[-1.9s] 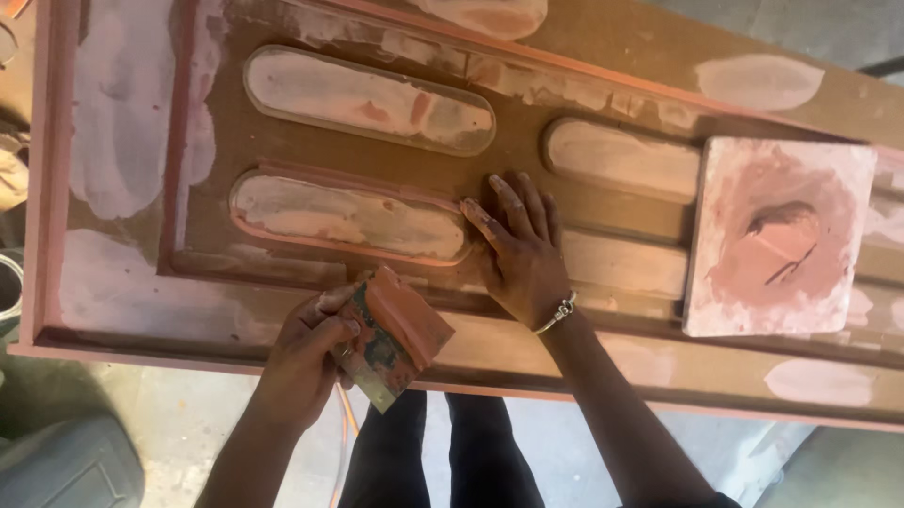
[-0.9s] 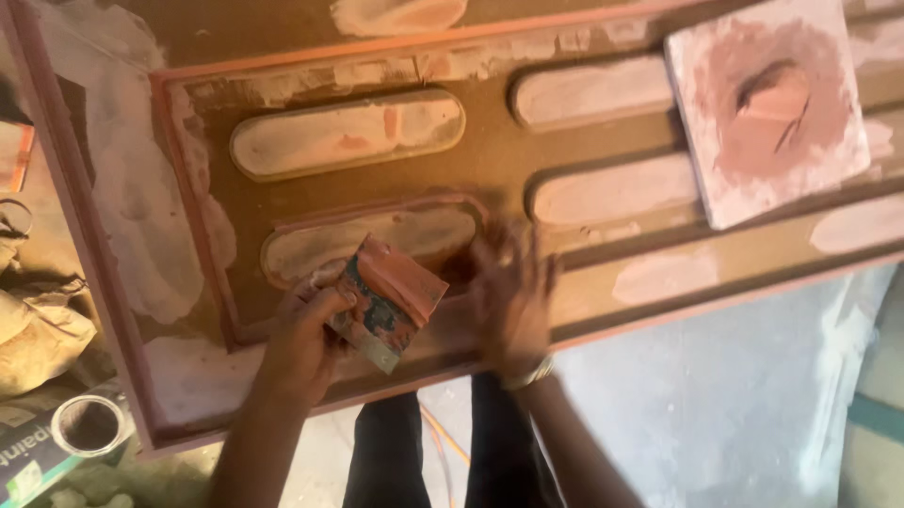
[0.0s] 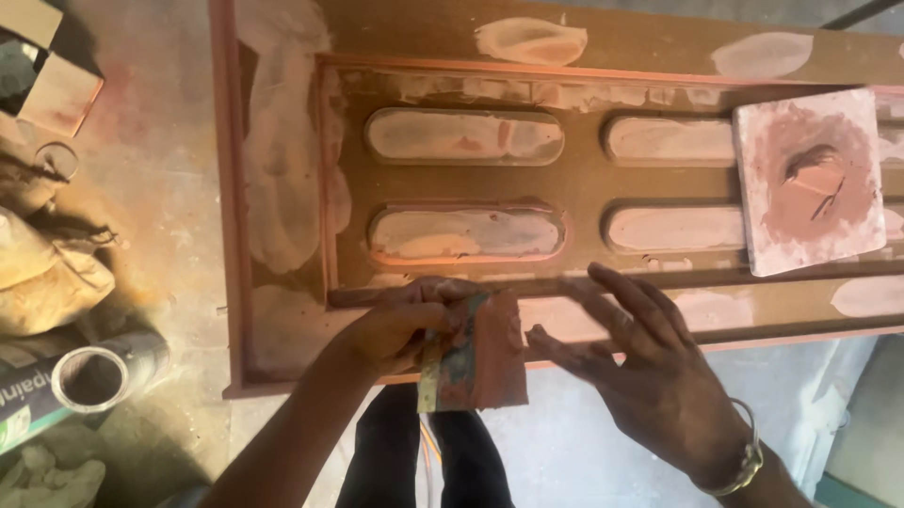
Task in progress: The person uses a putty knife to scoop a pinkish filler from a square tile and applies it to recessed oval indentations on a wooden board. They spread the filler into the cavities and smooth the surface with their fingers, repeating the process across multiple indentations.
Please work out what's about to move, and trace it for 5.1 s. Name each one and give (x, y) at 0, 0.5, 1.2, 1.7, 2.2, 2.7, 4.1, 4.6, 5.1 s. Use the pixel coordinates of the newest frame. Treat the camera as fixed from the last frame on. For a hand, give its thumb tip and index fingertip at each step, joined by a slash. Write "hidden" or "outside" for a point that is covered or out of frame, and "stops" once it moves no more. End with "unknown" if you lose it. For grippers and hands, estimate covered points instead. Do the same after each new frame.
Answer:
flat metal putty scraper: (475, 353) (456, 338) (250, 304) (224, 293) (207, 305) (217, 285) (353, 300) (372, 292) (395, 297)
left hand: (453, 323)/(488, 299) (432, 311)/(457, 291) (207, 291)/(235, 266) (182, 280)/(212, 254) (162, 292)/(196, 275) (177, 279)/(207, 256) (310, 286)/(342, 253) (333, 274)/(365, 246) (359, 275)/(385, 253)
right hand: (592, 353)/(536, 329) (542, 335)/(500, 297) (373, 279)/(389, 218) (368, 266)/(381, 234) (392, 285)/(378, 233) (407, 286)/(382, 246) (451, 247)/(406, 216) (525, 243)/(493, 193) (601, 260)/(599, 207)

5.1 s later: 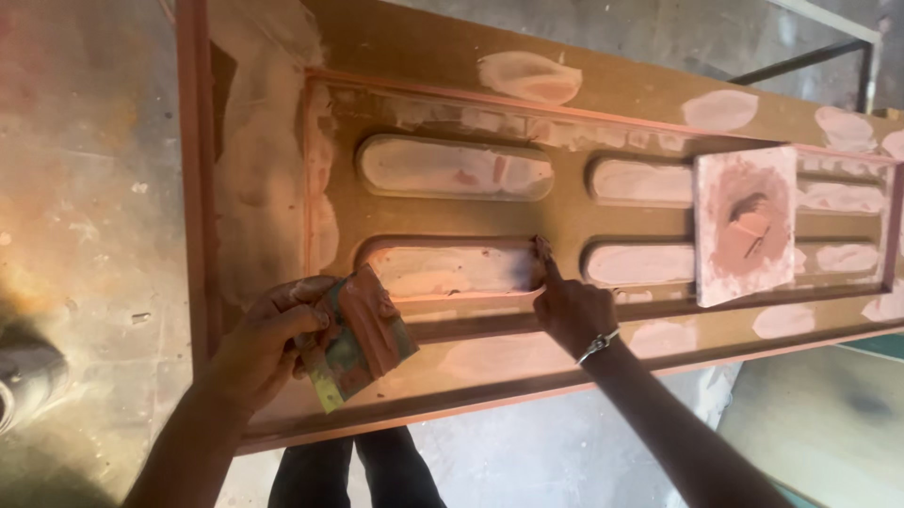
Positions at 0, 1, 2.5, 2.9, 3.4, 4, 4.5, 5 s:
flat metal putty scraper: (355, 337) (379, 342) (325, 253) (317, 245) (417, 274) (577, 296) (590, 310) (565, 287)
left hand: (317, 316)/(344, 291) (347, 309)/(384, 280) (277, 248)/(301, 207) (284, 259)/(291, 215) (390, 281)/(392, 240) (554, 276)/(570, 246) (561, 284)/(583, 258) (542, 278)/(545, 260)
right hand: (547, 292)/(547, 243) (443, 378)/(394, 308) (406, 271)/(412, 252) (436, 281)/(415, 258) (583, 247)/(547, 245) (633, 282)/(609, 254) (692, 338)/(649, 266) (658, 254)/(639, 234)

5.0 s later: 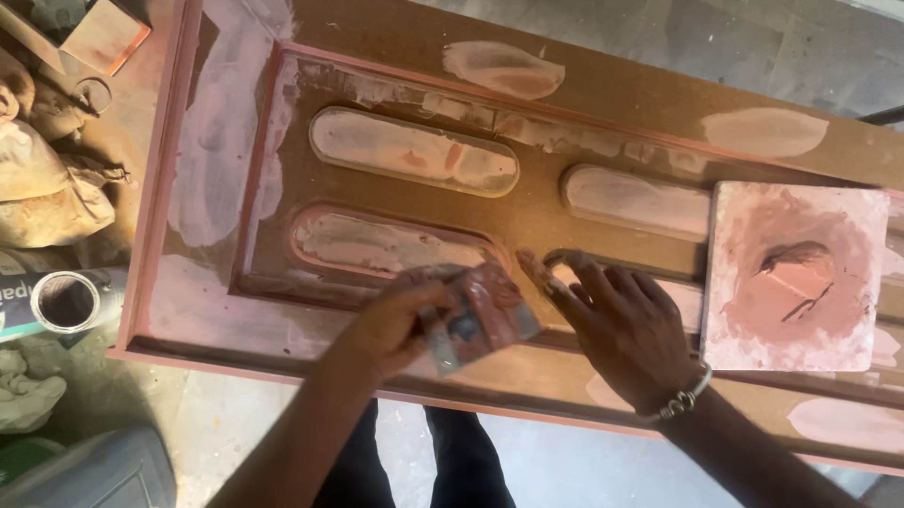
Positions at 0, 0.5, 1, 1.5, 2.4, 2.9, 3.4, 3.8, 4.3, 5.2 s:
flat metal putty scraper: (477, 319) (506, 335) (489, 355) (427, 333) (307, 299) (296, 317) (381, 344) (405, 298) (335, 233) (300, 236)
left hand: (451, 301)/(469, 288) (476, 309)/(503, 293) (468, 333)/(499, 313) (399, 314)/(418, 293) (274, 275)/(302, 252) (268, 291)/(297, 273) (362, 315)/(402, 297) (384, 275)/(398, 265) (298, 229)/(324, 201) (266, 231)/(291, 201)
right hand: (570, 305)/(542, 275) (538, 353)/(522, 277) (574, 326)/(542, 318) (559, 296)/(535, 259) (423, 318)/(404, 267) (440, 351)/(465, 273) (464, 361)/(430, 295) (484, 325)/(471, 304) (366, 173)/(354, 109) (395, 175)/(364, 143)

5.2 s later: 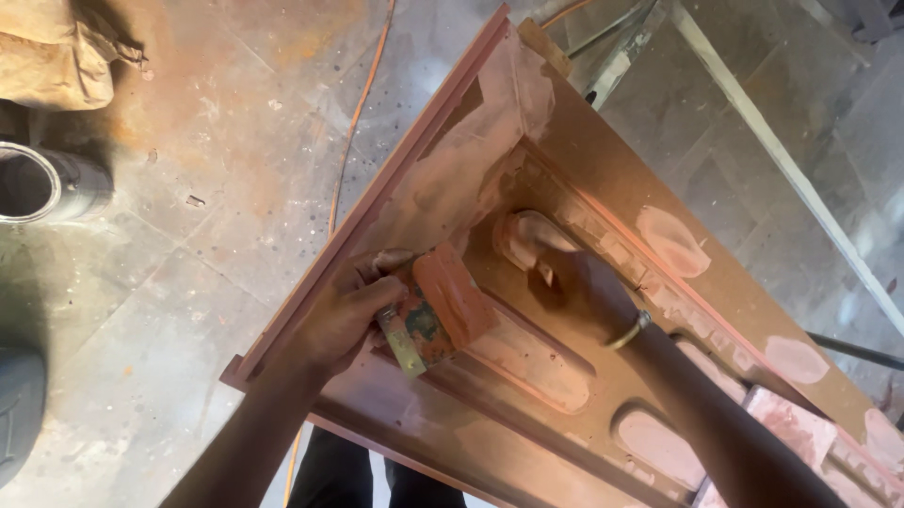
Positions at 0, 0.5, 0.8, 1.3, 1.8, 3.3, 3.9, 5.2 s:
flat metal putty scraper: (434, 309) (443, 323) (471, 345) (526, 361) (555, 389) (584, 414) (615, 413) (613, 414)
left hand: (402, 290)/(432, 266) (405, 305)/(431, 278) (438, 331)/(450, 293) (496, 348)/(504, 318) (530, 371)/(550, 347) (557, 411)/(560, 389) (586, 411)/(586, 382) (590, 411)/(598, 382)
right hand: (529, 276)/(511, 231) (517, 258)/(520, 193) (536, 268)/(521, 218) (611, 316)/(563, 295) (621, 414)/(578, 378) (652, 299)/(610, 302) (645, 270)/(596, 275) (702, 305)/(657, 312)

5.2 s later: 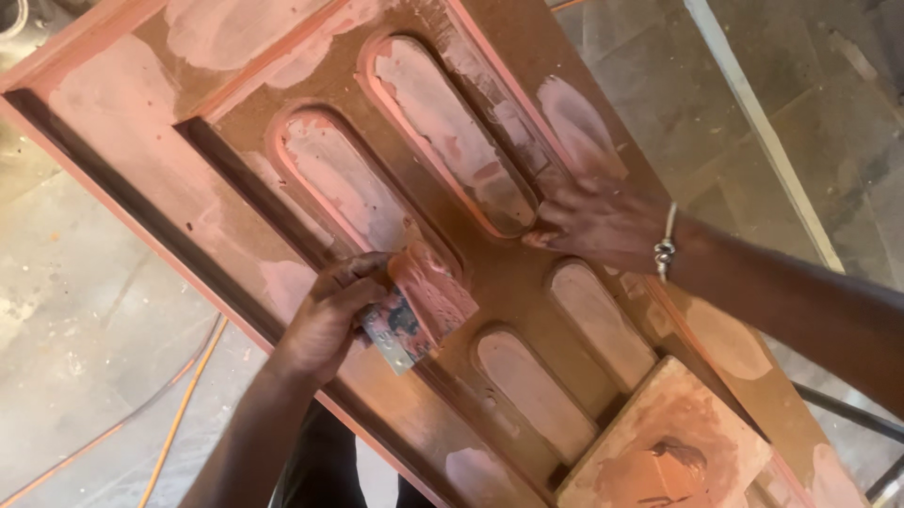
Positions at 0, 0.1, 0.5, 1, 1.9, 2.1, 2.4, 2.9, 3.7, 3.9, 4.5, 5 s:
flat metal putty scraper: (418, 309) (433, 317) (451, 338) (456, 279) (450, 298) (455, 293) (429, 268) (415, 311) (410, 279) (416, 215) (266, 109) (328, 167)
left hand: (387, 291)/(415, 269) (414, 301)/(432, 277) (431, 305)/(467, 288) (441, 251)/(460, 238) (442, 260)/(459, 255) (451, 261)/(463, 259) (423, 235)/(442, 231) (422, 270)/(449, 282) (426, 241)/(441, 256) (400, 180)/(429, 174) (216, 81)/(257, 70) (308, 117)/(355, 124)
right hand: (580, 239)/(527, 236) (567, 245)/(518, 226) (576, 362)/(530, 323) (548, 343)/(531, 305) (515, 333)/(543, 304) (566, 309)/(579, 273) (487, 316)/(541, 295) (479, 368)/(486, 300) (470, 338)/(465, 293) (465, 300)/(439, 246) (375, 82)/(402, 35) (392, 165)/(374, 56)

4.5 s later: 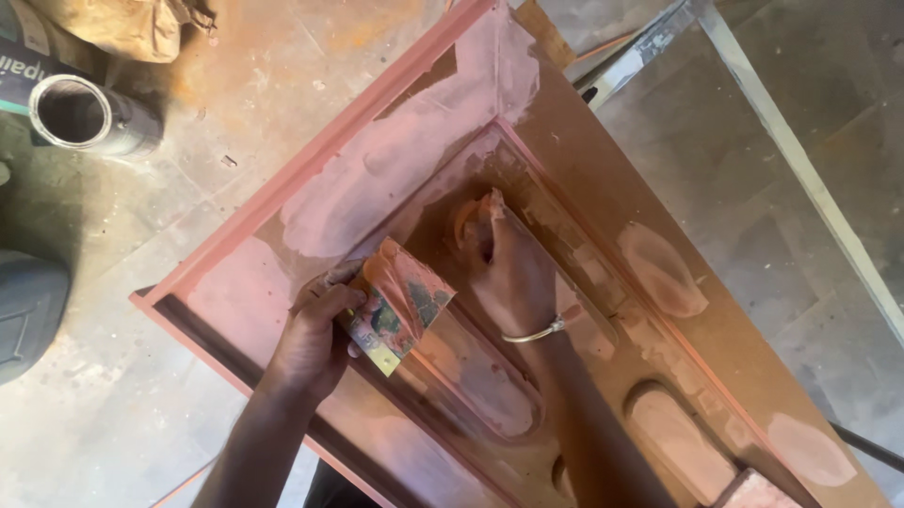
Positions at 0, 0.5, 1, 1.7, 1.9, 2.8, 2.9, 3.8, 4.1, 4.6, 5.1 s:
flat metal putty scraper: (397, 305) (453, 346) (539, 364) (540, 339) (535, 340) (514, 347) (508, 343) (614, 398) (601, 408) (580, 347) (547, 286)
left hand: (357, 293)/(383, 267) (433, 309)/(464, 291) (512, 332)/(539, 326) (505, 318)/(523, 309) (493, 319)/(512, 318) (477, 328)/(492, 317) (470, 327)/(492, 312) (596, 360)/(630, 346) (600, 358)/(606, 363) (574, 303)/(572, 316) (545, 237)/(559, 248)
right hand: (472, 240)/(493, 195) (519, 357)/(504, 282) (644, 379)/(625, 361) (643, 432)/(595, 386) (598, 262)/(568, 248) (571, 235)/(547, 226) (594, 276)/(576, 254) (742, 461)/(777, 435) (668, 460)/(652, 430) (618, 368)/(683, 368) (623, 359)/(656, 354)

